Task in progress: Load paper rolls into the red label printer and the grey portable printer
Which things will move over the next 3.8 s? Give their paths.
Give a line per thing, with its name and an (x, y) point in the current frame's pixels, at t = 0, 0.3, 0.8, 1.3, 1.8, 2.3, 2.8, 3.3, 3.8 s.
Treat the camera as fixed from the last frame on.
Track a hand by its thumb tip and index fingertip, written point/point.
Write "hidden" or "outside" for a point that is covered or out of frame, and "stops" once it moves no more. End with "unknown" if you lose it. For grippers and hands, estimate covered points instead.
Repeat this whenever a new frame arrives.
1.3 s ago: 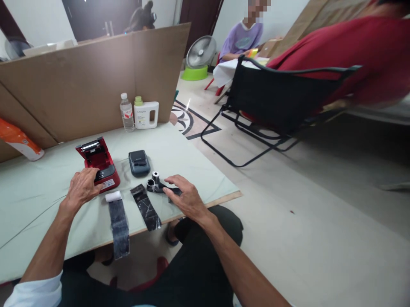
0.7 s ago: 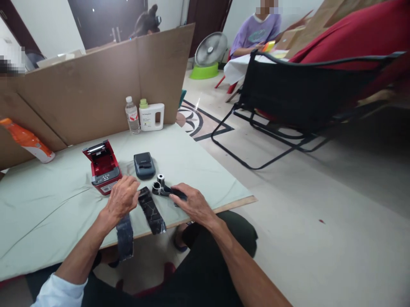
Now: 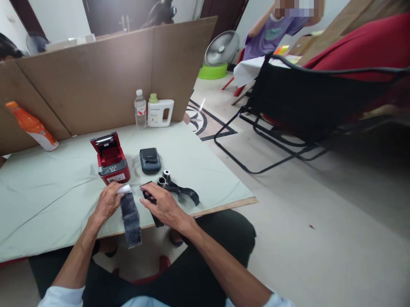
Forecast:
white paper roll with wide dark strip: (124, 189) (125, 193) (122, 197) (125, 201) (126, 210) (128, 211) (129, 211) (133, 206) (135, 209)
left hand: (122, 193)/(126, 187) (124, 197)/(125, 190) (123, 203)/(127, 189) (125, 210)/(126, 189) (121, 217)/(139, 196) (122, 219)/(140, 199) (129, 222)/(141, 196) (131, 222)/(131, 185) (135, 223)/(138, 186)
right hand: (142, 199)/(138, 190) (133, 193)/(129, 189) (128, 193)/(126, 194) (128, 200)/(123, 207) (126, 215)/(128, 215) (127, 217)/(128, 215) (128, 216)/(128, 216) (136, 211)/(132, 214) (136, 215)/(134, 217)

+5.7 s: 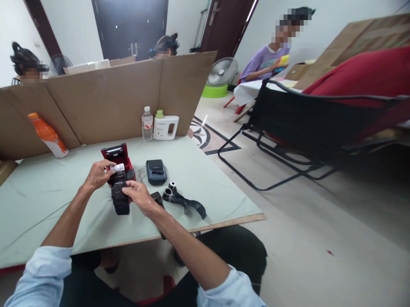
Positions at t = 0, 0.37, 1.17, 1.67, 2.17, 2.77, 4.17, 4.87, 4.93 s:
red label printer: (122, 165) (122, 165) (116, 170) (114, 173) (115, 172) (115, 169) (113, 175) (112, 181) (112, 182)
white paper roll with wide dark strip: (117, 169) (120, 169) (120, 174) (121, 182) (121, 180) (121, 180) (121, 180) hidden hidden
left hand: (114, 171)/(117, 167) (117, 170)/(120, 167) (106, 158)/(104, 146) (113, 183)/(111, 169) (112, 187)/(113, 174) (114, 189)/(113, 174) (113, 189)/(113, 176) (116, 189)/(110, 169) (116, 189)/(110, 169)
right hand: (119, 189)/(120, 188) (120, 188)/(123, 188) (124, 191)/(129, 193) (125, 194)/(131, 197) (132, 187)/(135, 182) (125, 183)/(127, 169) (124, 187)/(126, 172) stops

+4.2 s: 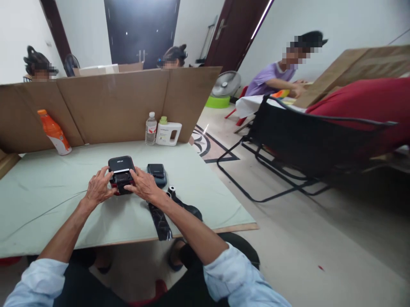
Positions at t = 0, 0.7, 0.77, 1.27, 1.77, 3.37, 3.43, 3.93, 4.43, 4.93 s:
red label printer: (122, 173) (122, 176) (122, 176) (105, 179) (106, 179) (107, 181) (107, 181) (106, 181) (86, 181) (87, 180)
left hand: (114, 189)/(115, 177) (117, 190)/(113, 170) (117, 190)/(113, 170) (101, 193)/(97, 175) (102, 195)/(97, 178) (102, 198)/(98, 179) (102, 198)/(98, 179) (102, 197)/(97, 180) (83, 198)/(75, 181) (135, 186)/(136, 173)
right hand: (125, 188)/(128, 174) (126, 187)/(128, 172) (126, 187)/(128, 173) (109, 191)/(110, 175) (111, 197)/(111, 176) unknown

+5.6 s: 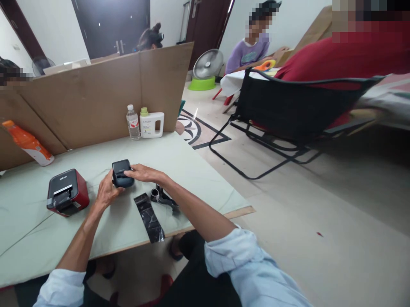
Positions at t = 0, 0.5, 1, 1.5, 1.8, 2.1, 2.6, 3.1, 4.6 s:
grey portable printer: (122, 173) (114, 178) (114, 178) (114, 178) (114, 178) (114, 178) (114, 178) (115, 180) (112, 181)
black roll with wide glossy strip: (142, 200) (142, 200) (147, 196) (133, 199) (135, 198) (136, 198) (135, 204) stops
left hand: (123, 188)/(119, 171) (119, 196)/(118, 184) (142, 201)/(144, 197) (130, 204)/(131, 196) (131, 203)/(132, 196) (131, 201)/(132, 194) (115, 192)/(113, 183) (115, 184)/(113, 177) (116, 188)/(111, 176)
right hand: (123, 173)/(127, 176) (153, 173)/(155, 167) (153, 184)/(157, 189) (152, 182)/(155, 187) (162, 173)/(162, 179) (161, 172)/(162, 178) (160, 175)/(159, 179) (133, 173)/(130, 173) (115, 182)/(115, 184)

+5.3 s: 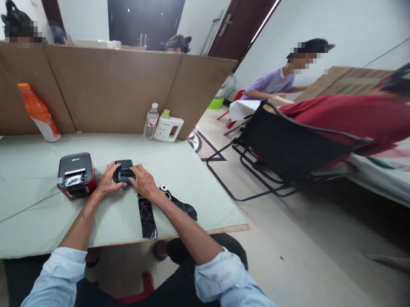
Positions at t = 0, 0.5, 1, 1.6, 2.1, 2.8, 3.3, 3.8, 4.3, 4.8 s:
left hand: (125, 184)/(121, 165) (124, 184)/(119, 167) (123, 186)/(119, 167) (124, 186)/(119, 167) (123, 187)/(118, 169) (124, 188)/(118, 170) (123, 188)/(117, 170) (124, 188)/(117, 171) (124, 187)/(118, 171) (115, 179)/(119, 172)
right hand: (130, 178)/(128, 170) (128, 179)/(129, 168) (128, 182)/(131, 166) (138, 187)/(137, 181) (127, 174)/(125, 169) (125, 168)/(123, 169) (121, 172)/(121, 169) (122, 168)/(121, 170) (124, 172)/(122, 173) (127, 176)/(130, 168)

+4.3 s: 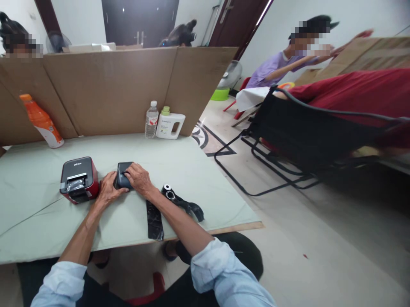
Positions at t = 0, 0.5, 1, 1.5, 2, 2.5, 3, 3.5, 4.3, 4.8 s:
left hand: (127, 189)/(120, 173) (117, 182)/(121, 174) (116, 172)/(117, 170) (117, 173)/(118, 169) (118, 174)/(118, 168) (118, 173)/(124, 163) (118, 166)/(121, 160) (117, 156)/(120, 163) (123, 172)/(122, 171) (123, 172)/(124, 169)
right hand: (126, 173)/(125, 175) (129, 177)/(132, 169) (128, 182)/(132, 175) (129, 183)/(133, 174) (131, 183)/(134, 174) (130, 182)/(133, 175) (129, 183)/(132, 176) (129, 174)/(127, 170) (128, 169)/(125, 167) (126, 165)/(123, 166)

